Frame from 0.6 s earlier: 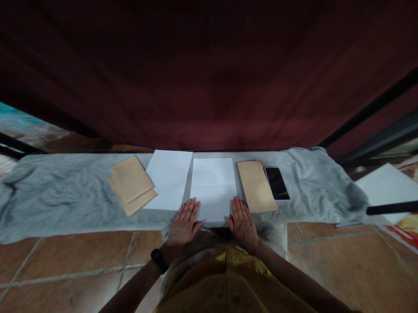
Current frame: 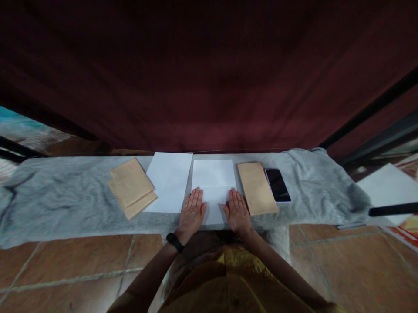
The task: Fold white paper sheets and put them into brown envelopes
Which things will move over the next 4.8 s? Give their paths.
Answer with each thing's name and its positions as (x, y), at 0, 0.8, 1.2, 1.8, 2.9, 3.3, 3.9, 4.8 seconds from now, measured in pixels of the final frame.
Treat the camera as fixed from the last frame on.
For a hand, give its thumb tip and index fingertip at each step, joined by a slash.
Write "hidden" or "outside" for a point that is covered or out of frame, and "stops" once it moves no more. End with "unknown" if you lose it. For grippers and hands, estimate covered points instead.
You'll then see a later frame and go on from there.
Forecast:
left hand: (204, 206)/(202, 191) (208, 171)/(203, 162) (207, 172)/(202, 164) (203, 227)/(210, 214) (189, 208)/(190, 200) (192, 205)/(184, 193) (192, 202)/(189, 188) (203, 198)/(199, 184)
right hand: (224, 207)/(229, 193) (216, 176)/(218, 166) (217, 173)/(221, 164) (217, 220)/(215, 205) (236, 212)/(232, 208) (235, 202)/(235, 201) (233, 205)/(231, 193) (219, 197)/(225, 184)

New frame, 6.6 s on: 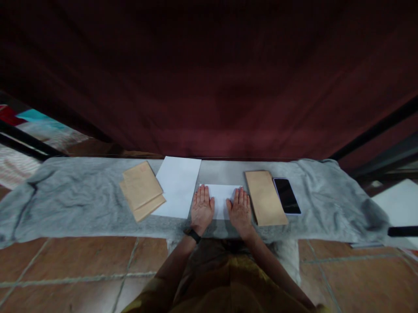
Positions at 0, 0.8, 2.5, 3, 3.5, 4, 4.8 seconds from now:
left hand: (211, 200)/(207, 187) (210, 205)/(205, 192) (207, 204)/(204, 187) (212, 200)/(210, 186) (226, 199)/(227, 187) (227, 201)/(227, 189) (225, 229)/(228, 214)
right hand: (229, 201)/(237, 189) (229, 212)/(236, 197) (235, 213)/(224, 218) (225, 208)/(223, 196) (227, 223)/(221, 212) (229, 223)/(221, 216) (223, 198)/(219, 191)

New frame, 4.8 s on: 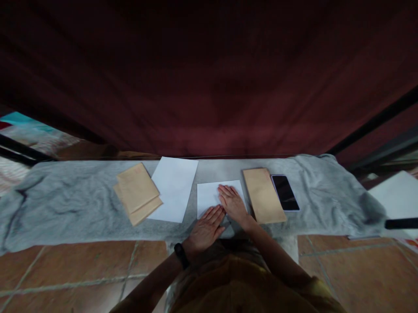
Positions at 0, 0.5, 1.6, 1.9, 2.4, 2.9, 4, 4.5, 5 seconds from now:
left hand: (224, 229)/(226, 213) (224, 231)/(225, 215) (221, 198)/(218, 185) (216, 198)/(218, 186) (211, 197)/(205, 184) (211, 197)/(204, 184) (214, 214)/(210, 199) stops
right hand: (221, 197)/(217, 190) (220, 202)/(217, 191) (228, 201)/(231, 188) (220, 197)/(219, 187) (228, 194)/(236, 183) (219, 211)/(221, 196) (231, 210)/(236, 196) (236, 195)/(240, 186) (235, 195)/(237, 191)

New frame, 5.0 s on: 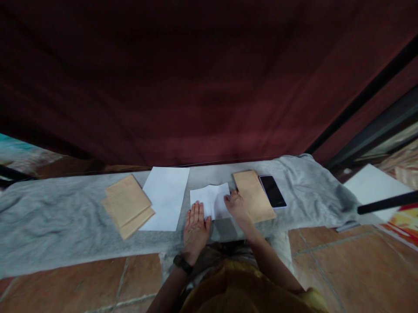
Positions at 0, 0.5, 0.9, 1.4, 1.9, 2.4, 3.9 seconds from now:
white paper sheet: (212, 202) (211, 180) (215, 205) (215, 207) (214, 207) (214, 208) (214, 204)
left hand: (208, 219)/(202, 205) (203, 220)/(197, 205) (205, 211)/(207, 201) (222, 198)/(224, 189) (194, 228)/(203, 215) (192, 226)/(202, 218) (200, 211)/(199, 206)
right hand: (227, 198)/(228, 195) (229, 190)/(220, 183) (223, 229)/(214, 220) (222, 232)/(215, 220) (219, 228)/(211, 219) (235, 224)/(230, 210) (229, 209)/(230, 197)

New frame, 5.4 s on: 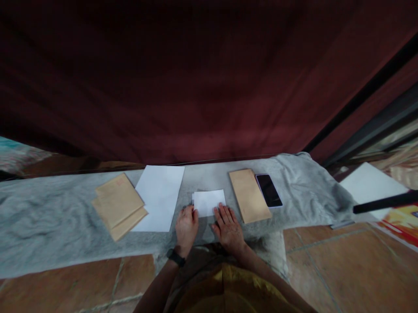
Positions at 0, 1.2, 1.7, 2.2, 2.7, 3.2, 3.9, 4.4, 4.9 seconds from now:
left hand: (195, 212)/(195, 209) (199, 203)/(196, 197) (203, 198)/(207, 189) (210, 215)/(214, 206) (211, 200)/(213, 190) (210, 212)/(214, 202) (211, 226)/(218, 219) (213, 222)/(215, 222) (211, 227)/(215, 222)
right hand: (214, 226)/(215, 210) (224, 206)/(226, 209) (214, 214)/(215, 215) (220, 222)/(217, 221) (215, 230)/(209, 217) (218, 229)/(209, 219) (211, 195)/(207, 188) (211, 189)/(208, 186) (216, 213)/(209, 204)

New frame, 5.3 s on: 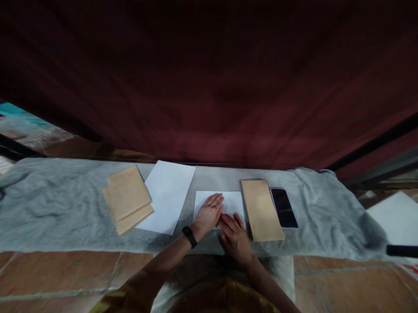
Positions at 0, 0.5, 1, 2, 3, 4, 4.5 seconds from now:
left hand: (222, 208)/(225, 200) (220, 216)/(224, 204) (217, 242)/(222, 229) (216, 242)/(223, 234) (222, 215)/(224, 201) (220, 241)/(223, 230) (218, 243)/(223, 235)
right hand: (224, 232)/(217, 222) (226, 235)/(219, 233) (224, 225)/(218, 215) (223, 234)/(218, 221) (226, 241)/(218, 231) (219, 206)/(217, 197) (224, 236)/(219, 222)

